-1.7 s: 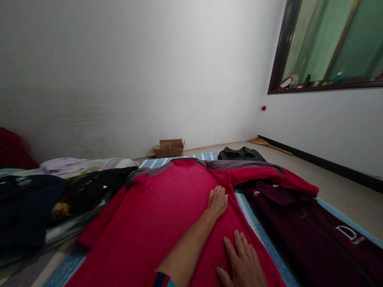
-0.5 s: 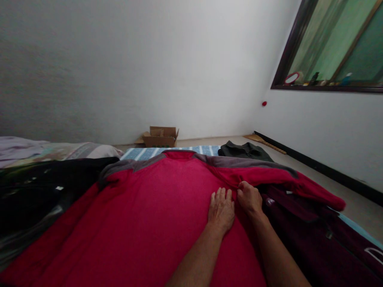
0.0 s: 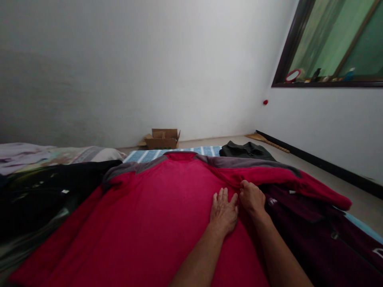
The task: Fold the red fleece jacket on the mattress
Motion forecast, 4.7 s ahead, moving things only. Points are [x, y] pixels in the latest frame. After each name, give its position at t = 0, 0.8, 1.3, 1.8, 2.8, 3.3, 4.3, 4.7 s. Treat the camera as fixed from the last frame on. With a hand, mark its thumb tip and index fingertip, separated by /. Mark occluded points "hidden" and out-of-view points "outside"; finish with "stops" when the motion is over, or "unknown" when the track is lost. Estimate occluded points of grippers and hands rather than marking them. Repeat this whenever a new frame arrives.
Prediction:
red fleece jacket with grey panels: [166, 223] [165, 225] [166, 224] [166, 228] [165, 229] [165, 229] stops
left hand: [238, 206]/[236, 195] [245, 212]/[240, 197] [246, 215]/[240, 197] [245, 217]/[239, 198] [249, 226]/[243, 203] [248, 224]/[244, 206] [241, 219]/[241, 219] [241, 217]/[242, 217]
right hand: [243, 189]/[241, 188] [240, 195]/[244, 197] [245, 196]/[244, 197] [245, 204]/[245, 207] [256, 224]/[256, 231] [260, 222]/[258, 227] [253, 209]/[251, 211] [254, 208]/[251, 212]

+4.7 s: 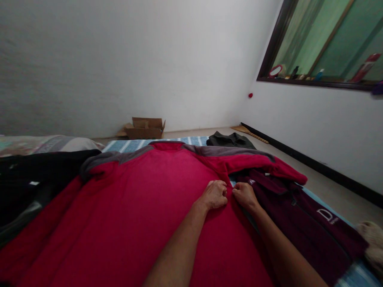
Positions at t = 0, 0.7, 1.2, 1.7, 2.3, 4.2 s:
left hand: [224, 199]/[226, 199] [230, 195]/[232, 186] [230, 196]/[231, 182] [231, 196]/[230, 183] [232, 193]/[231, 181] unknown
right hand: [236, 191]/[233, 194] [232, 195]/[233, 200] [236, 201]/[236, 205] [236, 200]/[237, 206] [240, 212]/[240, 209] [198, 223]/[192, 228]

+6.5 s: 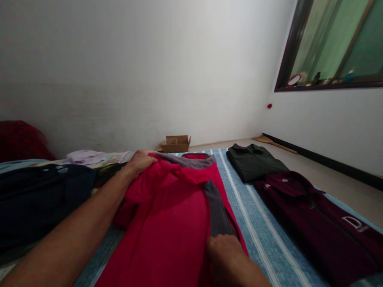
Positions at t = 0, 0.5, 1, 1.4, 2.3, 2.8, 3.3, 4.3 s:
red fleece jacket with grey panels: [177, 215] [178, 222] [180, 228] [181, 236] [182, 243] [182, 240] [180, 239] [176, 219]
right hand: [215, 260]/[211, 256] [214, 274]/[207, 259] [240, 276]/[235, 262] outside/[249, 278] outside/[254, 269] outside/[250, 275] outside/[246, 274] [210, 202]/[205, 195]

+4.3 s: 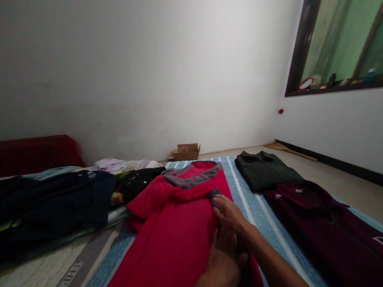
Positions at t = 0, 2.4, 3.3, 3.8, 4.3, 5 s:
red fleece jacket with grey panels: [183, 223] [190, 198] [199, 189] [190, 208] stops
left hand: [246, 255]/[239, 226] [222, 164]/[220, 157] [229, 168]/[226, 165] stops
right hand: [217, 209]/[212, 202] [213, 202]/[215, 193] [214, 198]/[218, 189] [214, 197]/[218, 190] [213, 199]/[217, 191] [213, 202]/[215, 193]

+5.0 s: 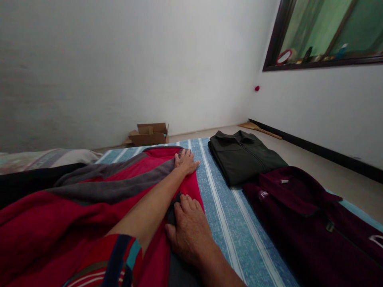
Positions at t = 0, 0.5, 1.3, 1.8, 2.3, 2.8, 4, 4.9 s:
red fleece jacket with grey panels: [126, 227] [126, 227] [126, 227] outside outside outside outside [122, 262]
left hand: [200, 161]/[194, 156] [200, 170]/[194, 162] [113, 276]/[125, 242] outside outside outside outside [158, 188]/[161, 184]
right hand: [167, 227]/[174, 205] [169, 230]/[173, 209] [169, 233]/[176, 213] [171, 235]/[178, 214] [170, 234]/[177, 213] [171, 234]/[174, 215] [181, 213]/[176, 221] [177, 227]/[183, 234]

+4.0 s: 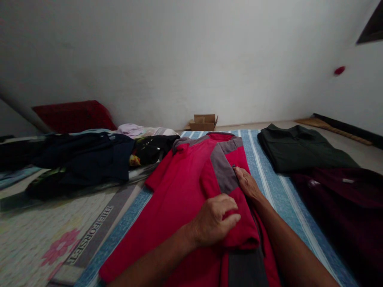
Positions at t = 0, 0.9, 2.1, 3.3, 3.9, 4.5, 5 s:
red fleece jacket with grey panels: [197, 195] [197, 186] [199, 177] [197, 185] [192, 191] [191, 193] [191, 196]
left hand: [238, 215]/[238, 216] [217, 154]/[218, 153] unknown
right hand: [236, 168]/[229, 175] [230, 178]/[233, 183] [234, 180]/[240, 180] [233, 180]/[238, 184] [232, 181]/[230, 184] [236, 201]/[238, 184] [246, 207]/[244, 199]

